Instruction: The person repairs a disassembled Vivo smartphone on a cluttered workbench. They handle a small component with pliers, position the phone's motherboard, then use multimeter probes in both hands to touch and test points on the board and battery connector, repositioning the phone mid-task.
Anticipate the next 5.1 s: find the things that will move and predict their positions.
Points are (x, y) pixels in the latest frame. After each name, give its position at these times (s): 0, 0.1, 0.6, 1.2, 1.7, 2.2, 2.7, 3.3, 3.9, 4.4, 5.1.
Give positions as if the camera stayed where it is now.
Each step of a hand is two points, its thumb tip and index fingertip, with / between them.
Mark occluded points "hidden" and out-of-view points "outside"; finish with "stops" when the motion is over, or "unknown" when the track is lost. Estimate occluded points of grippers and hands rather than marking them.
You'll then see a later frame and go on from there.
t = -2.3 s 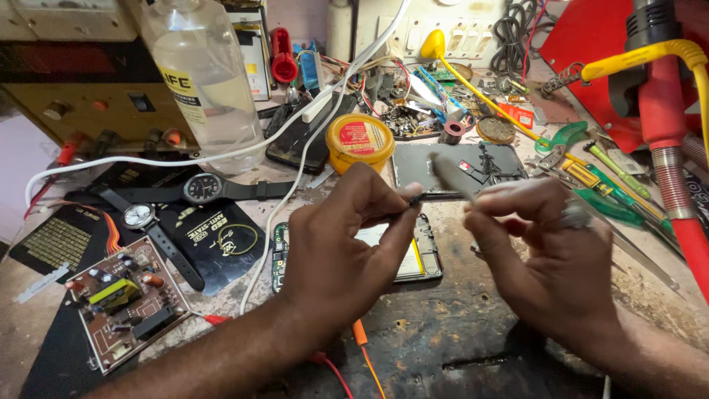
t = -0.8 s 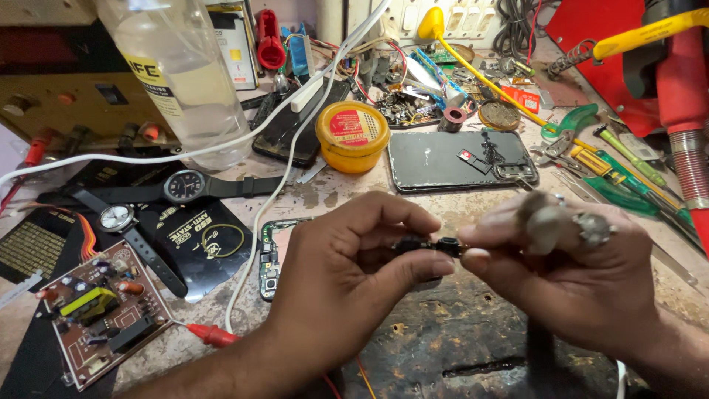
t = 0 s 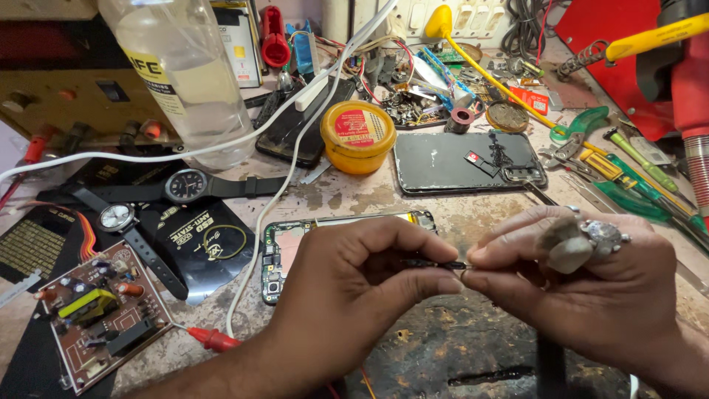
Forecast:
small green circuit board: (434, 265) (435, 265) (432, 243) (426, 252) (422, 259) (418, 261) (409, 234) (416, 243) (423, 255) (420, 263) (442, 260)
orange and white toothbrush: (565, 247) (560, 253) (649, 243) (481, 246) (450, 238) (439, 246) (480, 210) (452, 244) (451, 237) (442, 252) (473, 240)
left hand: (444, 281)/(449, 261) (441, 283)/(444, 265) (419, 238)/(437, 207) (424, 224)/(453, 207) (425, 223)/(447, 208) (420, 225)/(439, 207) (405, 206)/(423, 188) (416, 210)/(437, 190) (424, 222)/(442, 201) (423, 221)/(440, 199) (440, 229)/(456, 208)
right hand: (479, 273)/(486, 251) (476, 280)/(481, 258) (595, 270)/(581, 221) (505, 250)/(508, 235) (467, 257)/(478, 243) (457, 262)/(471, 256) (498, 226)/(508, 212) (476, 260)/(486, 245) (474, 254)/(477, 240) (468, 268)/(478, 260) (496, 256)/(497, 237)

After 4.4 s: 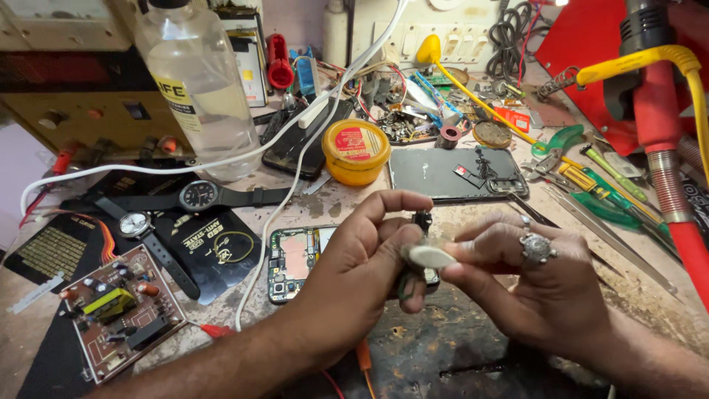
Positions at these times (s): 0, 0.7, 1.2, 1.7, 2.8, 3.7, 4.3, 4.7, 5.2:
small green circuit board: (413, 266) (433, 263) (427, 264) (437, 266) (430, 267) (433, 265) (429, 265) stops
orange and white toothbrush: (434, 257) (461, 246) (448, 254) (477, 246) (455, 256) (457, 244) (451, 241) (443, 257) (446, 250)
left hand: (415, 227)/(431, 208) (430, 233)/(445, 216) (430, 232)/(445, 215) (435, 237)/(450, 222) (430, 234)/(447, 218) (427, 232)/(446, 219) (424, 234)/(444, 220) (429, 236)/(443, 218) (430, 234)/(445, 217)
right hand: (457, 271)/(467, 264) (483, 259)/(483, 242) (468, 268)/(475, 253) (497, 261)/(502, 246) (474, 272)/(481, 256) (485, 266)/(479, 247) (478, 263)/(479, 246) (460, 276)/(471, 264) (471, 270)/(477, 257)

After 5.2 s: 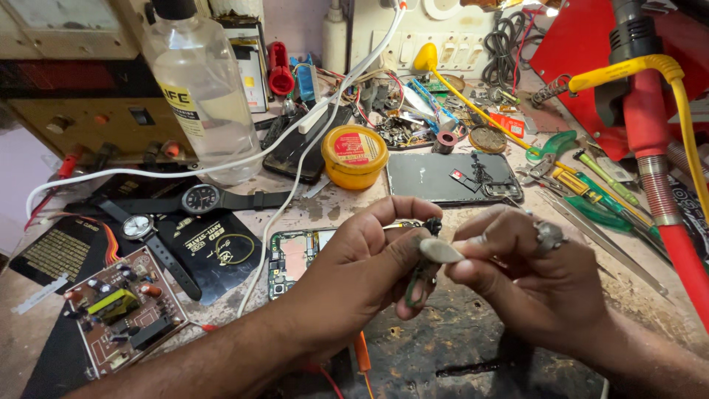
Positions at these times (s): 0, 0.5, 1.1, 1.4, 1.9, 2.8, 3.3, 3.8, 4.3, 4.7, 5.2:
small green circuit board: (421, 269) (407, 242) (423, 265) (419, 267) (418, 236) (410, 279) (413, 285) (427, 289) (428, 271) (422, 267) (421, 266)
orange and white toothbrush: (442, 252) (455, 242) (446, 247) (445, 256) (494, 167) (582, 212) stops
left hand: (427, 237)/(441, 220) (403, 215)/(419, 200) (422, 234)/(438, 222) (423, 235)/(441, 225) (400, 226)/(397, 198) (410, 293)/(407, 251) (417, 298)/(413, 272) (421, 310)/(414, 288) (401, 287)/(400, 263) (417, 294)/(395, 210) (420, 294)/(380, 194)
right hand: (467, 272)/(473, 259) (478, 262)/(480, 251) (469, 269)/(474, 250) (461, 274)/(472, 263) (507, 191)/(524, 178) (442, 290)/(435, 277) (441, 304)/(437, 280) (439, 306)/(435, 289) (453, 302)/(446, 266) (455, 299)/(448, 256) (456, 298)/(452, 263)

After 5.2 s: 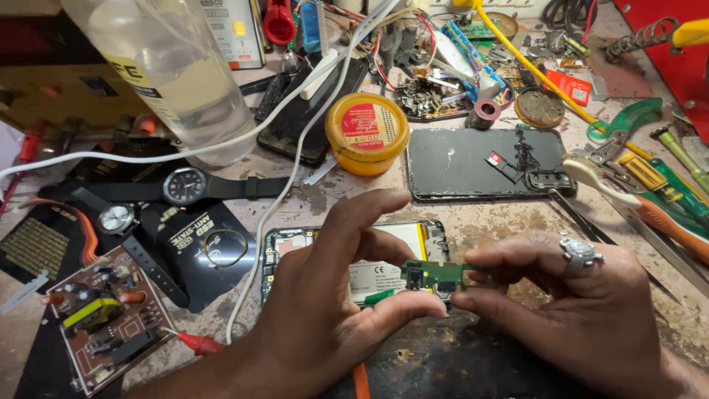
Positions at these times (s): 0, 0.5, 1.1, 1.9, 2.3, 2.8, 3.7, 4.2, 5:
small green circuit board: (439, 277) (475, 347) (465, 351) (465, 351) (459, 335) (487, 314) (490, 306) (486, 304) (465, 308)
red test probe: (203, 345) (203, 345) (203, 345) (237, 361) (388, 263) (350, 282) (394, 341) (391, 366) (399, 376)
orange test probe: (360, 379) (360, 379) (360, 379) (616, 300) (515, 337) (575, 278) (551, 316) (564, 296) (531, 317)
left hand: (435, 314)/(395, 196) (437, 333)/(445, 313) (349, 186)/(361, 164) (280, 338)/(243, 338) (396, 238)/(418, 231) (388, 257)/(433, 245) (439, 344)/(440, 297) (441, 358)/(442, 326) (443, 372)/(441, 327)
right hand: (477, 303)/(477, 264) (586, 174)/(600, 157) (508, 277)/(510, 253) (592, 304)/(579, 279) (469, 359)/(496, 329) (535, 292)/(552, 267) (526, 332)/(532, 302) (529, 329)/(547, 293) (485, 333)/(493, 283)

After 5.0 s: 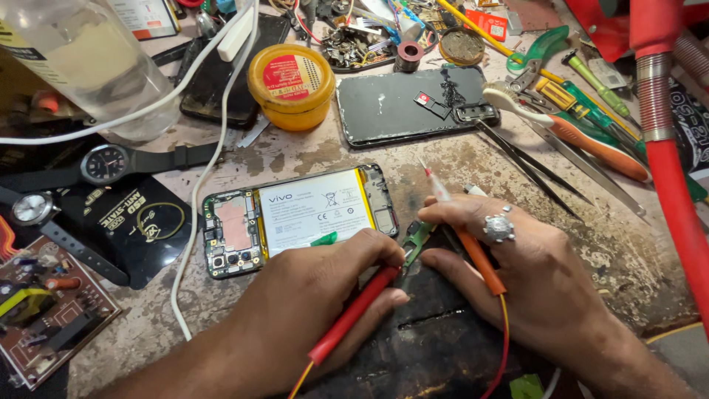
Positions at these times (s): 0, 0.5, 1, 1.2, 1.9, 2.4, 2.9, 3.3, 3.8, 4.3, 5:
small green circuit board: (413, 244) (422, 229) (423, 232) (423, 231) (416, 239) stops
red test probe: (354, 311) (368, 319) (365, 311) (367, 306) (359, 315) stops
orange test probe: (465, 235) (534, 258) (552, 286) (539, 295) (515, 309) (515, 304) (516, 304) (512, 292) (503, 295) stops
left hand: (397, 302)/(391, 263) (408, 297)/(407, 262) (403, 287)/(403, 248) (404, 284)/(404, 249) (388, 292)/(404, 259) (386, 291)/(401, 259) (390, 294)/(401, 258) (391, 288)/(402, 260) stops
right hand: (432, 263)/(433, 214) (496, 256)/(493, 228) (508, 286)/(474, 244) (477, 281)/(465, 250) (453, 279)/(447, 259) (457, 280)/(456, 258) (458, 292)/(460, 265) (455, 270)/(458, 243) (448, 271)/(455, 243) (453, 272)/(451, 243) (450, 276)/(453, 245)

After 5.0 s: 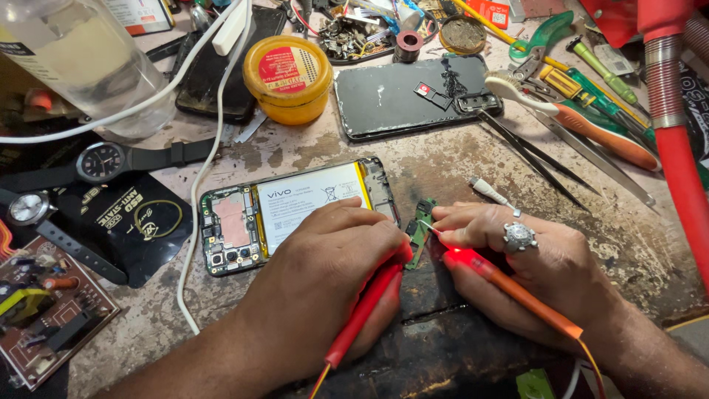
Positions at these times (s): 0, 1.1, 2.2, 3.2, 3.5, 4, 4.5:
small green circuit board: (419, 233) (422, 228) (424, 245) (434, 240) (448, 238) (436, 251) (439, 247)
red test probe: (363, 309) (360, 323) (346, 320) (345, 316) (348, 320) (337, 302) (383, 274)
orange test probe: (510, 286) (500, 233) (603, 259) (511, 275) (523, 268) (527, 276) (436, 343)
left hand: (393, 284)/(403, 255) (421, 314)/(411, 241) (416, 310)/(399, 245) (401, 294)/(397, 243) (405, 297)/(398, 250) (394, 271)/(384, 229) (414, 316)/(400, 263)
right hand: (454, 270)/(456, 239) (463, 226)/(445, 197) (533, 229)/(522, 195) (463, 275)/(480, 239) (472, 260)/(482, 232) (490, 259)/(493, 238) (437, 326)/(390, 301)

